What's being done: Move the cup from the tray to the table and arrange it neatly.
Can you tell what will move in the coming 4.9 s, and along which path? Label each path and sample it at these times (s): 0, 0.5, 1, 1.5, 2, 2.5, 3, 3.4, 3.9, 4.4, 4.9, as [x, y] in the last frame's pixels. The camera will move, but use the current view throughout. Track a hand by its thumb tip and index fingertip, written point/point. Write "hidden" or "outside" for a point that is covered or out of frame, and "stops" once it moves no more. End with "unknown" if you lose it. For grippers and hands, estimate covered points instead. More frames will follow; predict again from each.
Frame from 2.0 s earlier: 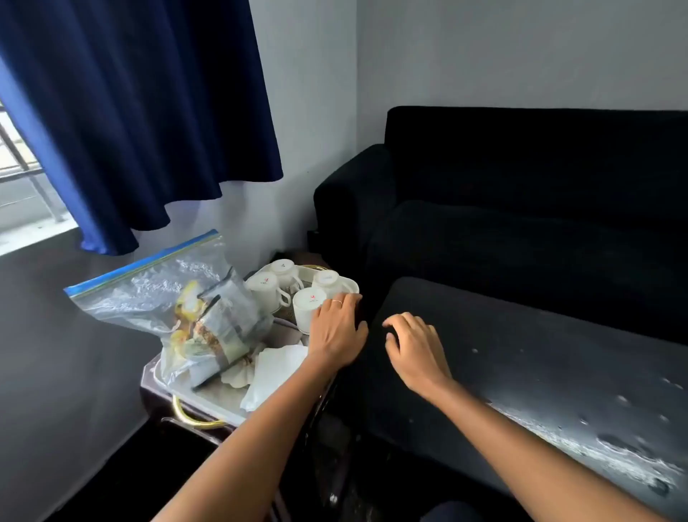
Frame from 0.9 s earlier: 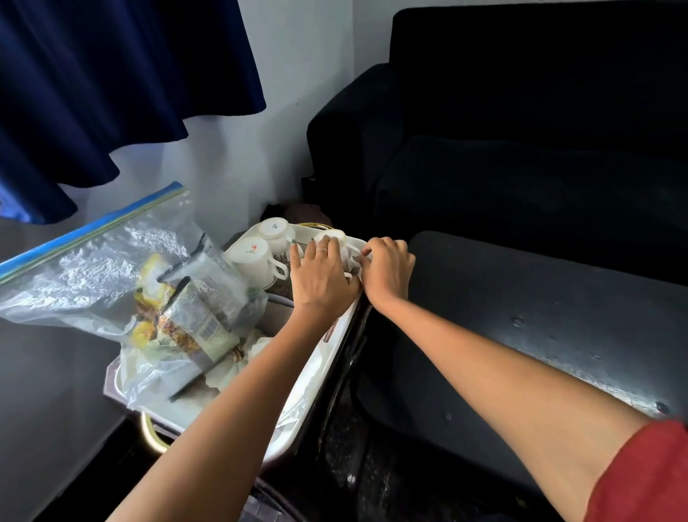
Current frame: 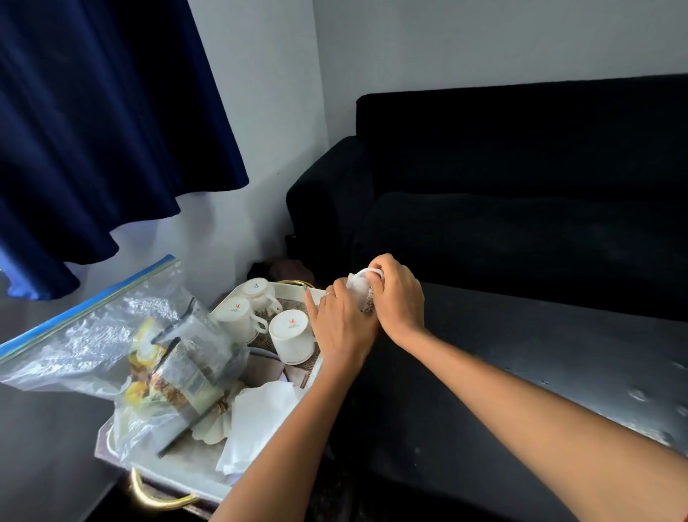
small patterned white teacup: [360, 291] [451, 333] [530, 374] [537, 407] [517, 399] [507, 382] stops
left hand: [376, 294]/[346, 282] [450, 327]/[451, 346] [518, 368]/[535, 383] [531, 415]/[536, 416] [516, 418]/[510, 406] [508, 408]/[480, 377] [503, 412]/[474, 383] [502, 454]/[477, 414] [427, 390]/[407, 351] [312, 340]/[299, 310] [273, 306]/[256, 281]
right hand: [375, 269]/[373, 272] [475, 292]/[464, 289] [530, 395]/[547, 375] [526, 425]/[544, 417] [509, 422]/[524, 416] [501, 396]/[522, 377] [507, 413]/[538, 386] [517, 449]/[524, 422] [434, 395]/[436, 365] [318, 331]/[321, 311] [272, 302]/[276, 288]

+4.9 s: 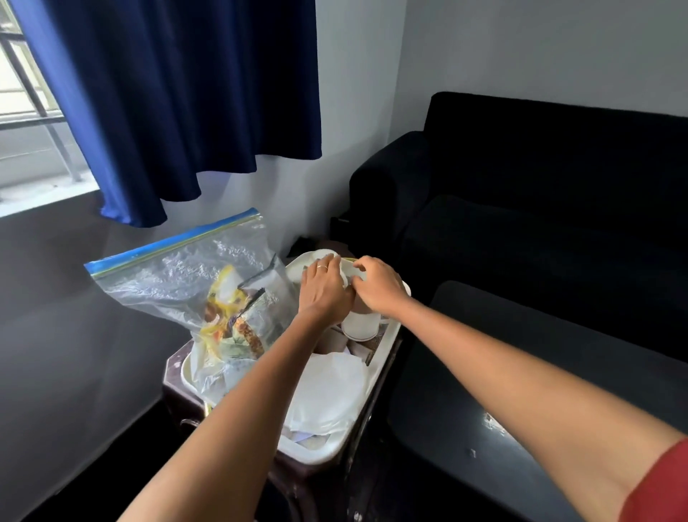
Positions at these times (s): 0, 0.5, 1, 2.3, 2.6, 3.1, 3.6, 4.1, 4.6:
small patterned white teacup: [326, 256] [326, 256] [337, 261] [515, 314] [587, 357] [628, 417] [661, 443] outside [670, 457]
left hand: [350, 280]/[335, 252] [345, 278]/[324, 263] [351, 275]/[330, 257] [541, 336]/[499, 278] [637, 372]/[570, 340] [625, 402]/[619, 422] [654, 435]/[616, 442] outside/[672, 470] [664, 491]/[624, 446]
right hand: [351, 276]/[353, 264] [341, 277]/[342, 278] [356, 270]/[352, 272] [540, 285]/[532, 294] [633, 314]/[606, 310] [656, 423]/[642, 387] [639, 450]/[666, 432] [657, 472]/[686, 452] [640, 463]/[673, 441]

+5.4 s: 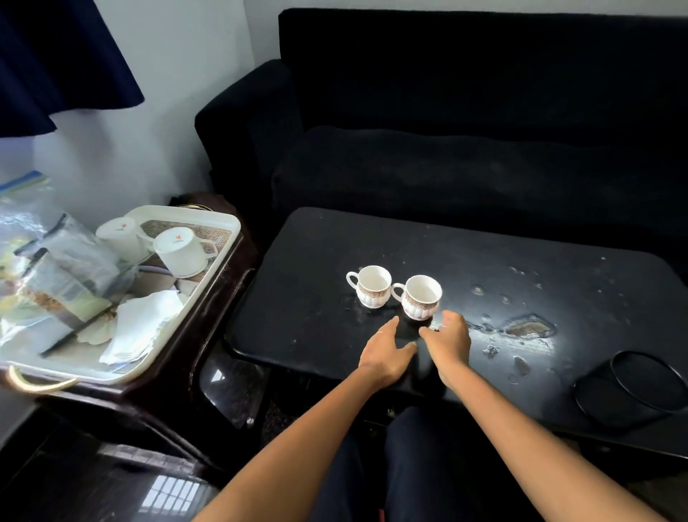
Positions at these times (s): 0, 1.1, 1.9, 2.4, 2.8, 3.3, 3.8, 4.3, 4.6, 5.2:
plain white mug: [181, 252] [181, 252] [181, 252] [173, 255] [185, 254] [222, 259] [260, 262] [329, 290] [361, 310] [365, 320]
left hand: [414, 344]/[393, 317] [206, 282]/[175, 260] [209, 296]/[167, 275] [205, 293]/[154, 270] [204, 286]/[140, 242] [243, 272]/[198, 256] [249, 252]/[263, 269] [323, 289]/[345, 311] [342, 319]/[359, 341] [358, 344]/[365, 332]
right hand: [422, 330]/[442, 314] [214, 265]/[218, 248] [193, 258]/[209, 249] [186, 246]/[194, 251] [197, 243]/[209, 249] [226, 236]/[238, 240] [272, 283]/[283, 247] [314, 303]/[346, 278] [342, 327]/[374, 294] [350, 335]/[373, 302]

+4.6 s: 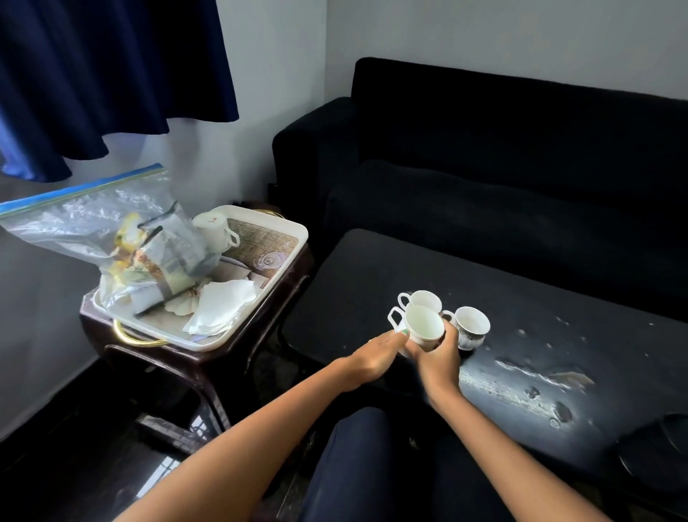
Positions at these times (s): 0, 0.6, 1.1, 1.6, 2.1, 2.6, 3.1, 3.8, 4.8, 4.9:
plain white mug: [421, 327] [420, 339] [418, 338] stops
plain white mug: [212, 232] [212, 232] [212, 232] [212, 232] [212, 232] [212, 232] [213, 229] [239, 238] [353, 252] [362, 262]
left hand: [405, 332]/[414, 356] [411, 360]/[414, 350] [411, 369]/[406, 339] [397, 384]/[395, 377] [322, 298]/[321, 277] [261, 271]/[242, 247] [253, 273]/[233, 252] [258, 274]/[233, 245] [363, 273]/[342, 225] [377, 280]/[349, 229]
right hand: [399, 341]/[430, 316] [402, 351]/[426, 324] [399, 352]/[434, 324] [410, 389]/[420, 368] [331, 309]/[332, 300] [261, 246]/[262, 245] [228, 242]/[234, 241] [253, 244]/[256, 251] [378, 250]/[377, 263] [387, 256]/[385, 267]

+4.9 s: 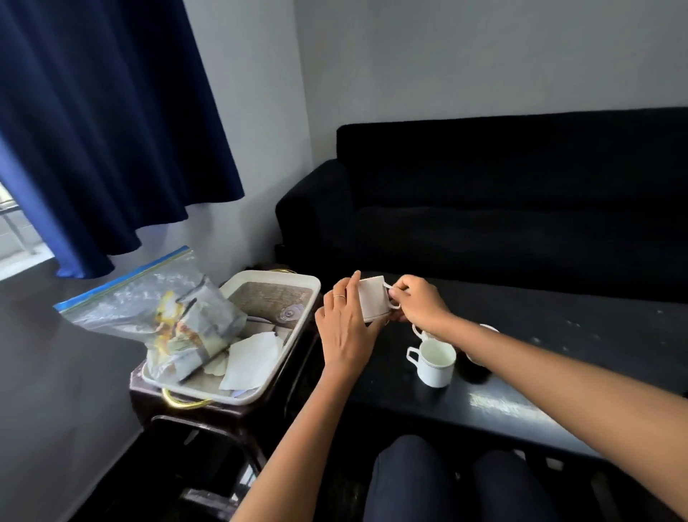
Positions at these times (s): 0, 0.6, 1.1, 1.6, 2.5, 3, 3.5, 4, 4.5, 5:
plain white mug: [372, 298] [376, 313] [392, 317] [458, 337] [496, 377] [487, 375] stops
left hand: [387, 311]/[355, 272] [406, 309]/[363, 307] [383, 308]/[393, 327] [436, 340]/[462, 349] [490, 403]/[499, 401] [481, 401]/[490, 387] [468, 403]/[462, 387] [413, 348]/[414, 350] [412, 330]/[419, 334] [424, 335]/[438, 336]
right hand: [392, 289]/[393, 299] [406, 289]/[398, 285] [387, 347]/[403, 309] [433, 347]/[458, 321] [476, 389]/[500, 363] [474, 385]/[496, 357] [489, 387]/[514, 364] [483, 347]/[484, 331] [443, 330]/[451, 310] [437, 329]/[445, 314]

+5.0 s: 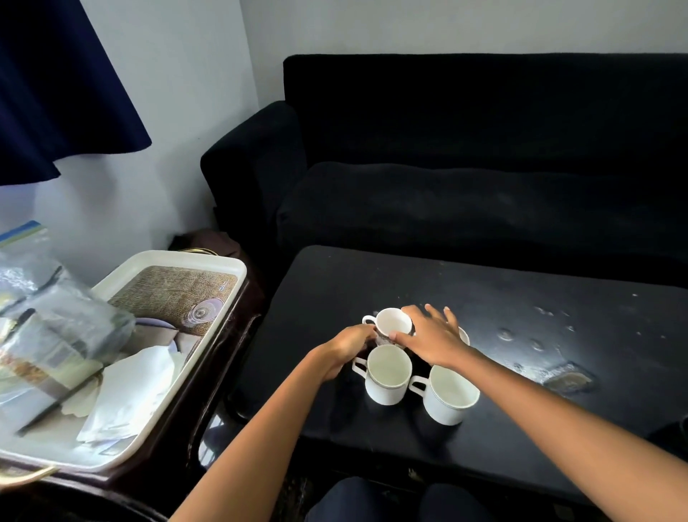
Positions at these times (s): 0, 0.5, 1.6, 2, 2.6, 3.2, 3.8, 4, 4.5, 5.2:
small patterned white teacup: [392, 326] [396, 303] [402, 275] stops
small patterned white teacup: [462, 338] [462, 338] [462, 338] [462, 338] [448, 343] [448, 326] [448, 292] [449, 288] [448, 283] [447, 282]
left hand: [374, 338]/[391, 340] [378, 321]/[384, 299] [389, 307]/[385, 294] [401, 327]/[392, 326] [418, 346]/[421, 350] [420, 336]/[419, 311] [446, 323]/[419, 283] [449, 318]/[421, 277] [445, 313]/[419, 276] [445, 308]/[417, 275]
right hand: [391, 328]/[401, 307] [394, 306]/[401, 289] [435, 285]/[435, 286] [455, 346]/[455, 341] [448, 351]/[454, 342] [452, 329]/[456, 325] [456, 296]/[453, 286] [454, 291]/[451, 281] [454, 285]/[451, 275] [451, 281]/[459, 287]

